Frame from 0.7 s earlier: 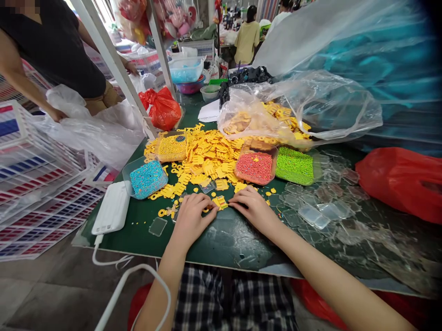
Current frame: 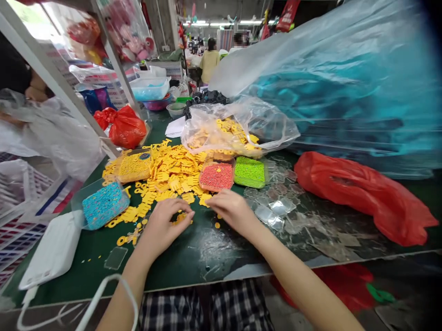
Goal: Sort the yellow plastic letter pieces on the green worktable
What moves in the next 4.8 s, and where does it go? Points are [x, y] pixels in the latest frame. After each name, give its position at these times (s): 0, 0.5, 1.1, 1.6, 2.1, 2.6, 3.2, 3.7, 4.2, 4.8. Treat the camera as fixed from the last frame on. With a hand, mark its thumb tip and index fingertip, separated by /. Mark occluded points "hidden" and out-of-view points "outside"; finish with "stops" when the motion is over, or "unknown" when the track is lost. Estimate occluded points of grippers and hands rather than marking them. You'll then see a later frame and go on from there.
clear square plastic cover: hidden hidden hidden [233, 193] [190, 205] [179, 208] [181, 213] [183, 218] stops
left hand: [193, 212]/[191, 215] [257, 174]/[254, 174] [254, 197]/[249, 197] [232, 193]/[229, 199] [191, 214]/[187, 199] [178, 213]/[176, 196] [180, 216]/[180, 202] [184, 227]/[182, 214] [185, 229]/[182, 215] [187, 227]/[181, 221]
right hand: [208, 205]/[203, 208] [261, 165]/[257, 159] [253, 169]/[248, 171] [234, 191]/[242, 205] [190, 200]/[190, 213] [177, 214]/[179, 215] [182, 208]/[186, 217] [188, 211]/[189, 215] [186, 224]/[185, 213] [189, 223]/[189, 216]

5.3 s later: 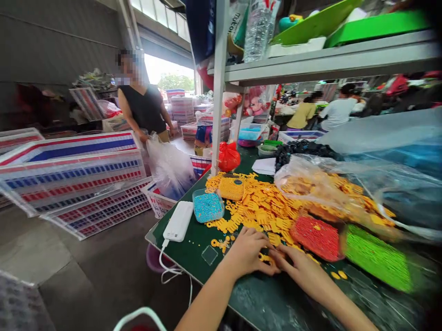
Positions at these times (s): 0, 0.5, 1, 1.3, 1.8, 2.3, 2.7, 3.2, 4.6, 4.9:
yellow plastic piece with ring: [267, 259] [325, 291] [384, 282] [379, 208] hidden hidden hidden hidden hidden hidden
clear square plastic cover: [293, 270] [332, 293] [391, 285] hidden hidden hidden hidden hidden hidden hidden
left hand: [274, 272]/[272, 255] [272, 257]/[270, 239] [267, 247]/[265, 249] [266, 247]/[263, 250] [261, 236]/[260, 241] [244, 220]/[241, 224] [235, 212]/[237, 208] [228, 214]/[235, 208] [281, 251]/[281, 251] [282, 256]/[282, 256]
right hand: [268, 251]/[273, 262] [323, 275]/[337, 301] [389, 274]/[392, 294] [373, 196]/[375, 209] [333, 217]/[330, 211] [347, 244]/[339, 238] [363, 246]/[355, 238] [330, 250]/[322, 243] [288, 268]/[293, 279] [302, 264]/[306, 270]

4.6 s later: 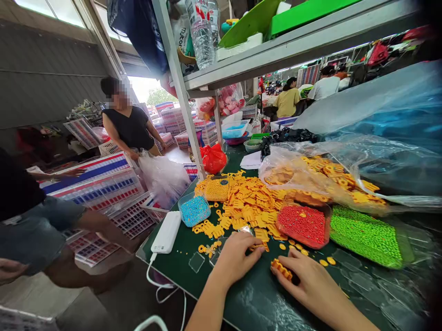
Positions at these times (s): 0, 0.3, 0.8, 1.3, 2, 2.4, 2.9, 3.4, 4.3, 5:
yellow plastic piece with ring: [281, 268] [280, 265] [282, 266] [283, 267] [274, 268] [274, 268] [274, 264] [274, 266] [267, 263] [267, 263]
left hand: [264, 249]/[265, 249] [267, 254]/[268, 255] [270, 263]/[280, 265] [282, 271]/[284, 270] [187, 208]/[187, 209] [188, 212]/[188, 213] [266, 246]/[262, 244] [277, 259]/[276, 256] [239, 206]/[237, 208] [220, 193]/[218, 193]
right hand: [274, 266]/[282, 278] [288, 260]/[294, 265] [288, 273]/[284, 262] [281, 272]/[286, 267] [278, 277]/[284, 270] [279, 278]/[284, 268] [281, 278]/[284, 262] [276, 276]/[282, 262] [271, 277]/[280, 265] [270, 276]/[279, 264]

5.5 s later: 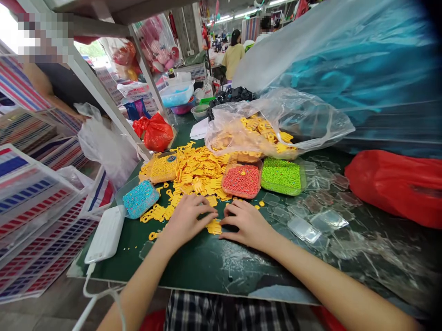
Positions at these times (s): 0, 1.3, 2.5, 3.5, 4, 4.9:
left hand: [217, 213]/[215, 214] [166, 167]/[162, 168] [211, 218]/[213, 219] [215, 220]/[218, 219] [230, 219]/[227, 219] [213, 218]/[215, 220]
right hand: [218, 239]/[221, 227] [222, 216]/[224, 214] [246, 181]/[248, 182] [223, 221]/[225, 222] [231, 213]/[233, 215] [215, 230]/[217, 231]

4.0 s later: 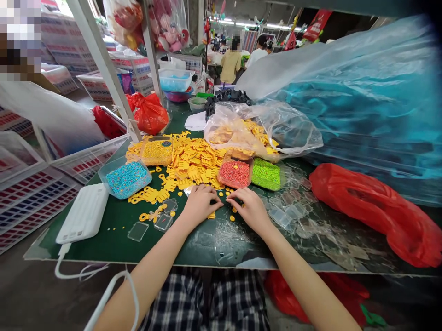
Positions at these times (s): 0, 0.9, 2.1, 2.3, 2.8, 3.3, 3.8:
left hand: [223, 204]/[220, 204] [208, 202]/[209, 205] [209, 206]/[211, 205] [209, 206]/[210, 205] [208, 207]/[210, 206] [207, 207]/[210, 203] [207, 202]/[208, 202]
right hand: [227, 199]/[227, 201] [210, 212]/[211, 214] [212, 210]/[209, 208] [211, 211]/[209, 210] [212, 211]/[208, 210] [212, 210]/[207, 209] [211, 214]/[208, 214]

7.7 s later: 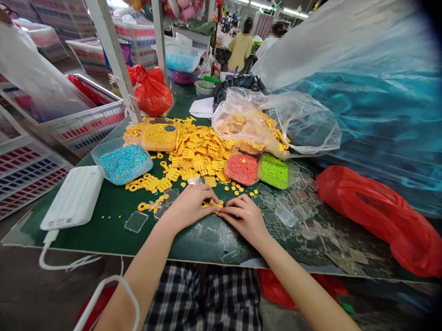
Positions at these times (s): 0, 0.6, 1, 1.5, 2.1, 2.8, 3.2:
left hand: [219, 207]/[217, 206] [211, 213]/[207, 214] [203, 196]/[199, 200] [197, 201]/[189, 208] [220, 213]/[216, 214] [217, 211]/[214, 208] [210, 195]/[212, 193]
right hand: [219, 213]/[216, 211] [224, 210]/[223, 211] [224, 213]/[223, 214] [223, 213]/[222, 215] [222, 215]/[219, 215] [271, 166]/[270, 165] [263, 190]/[263, 186]

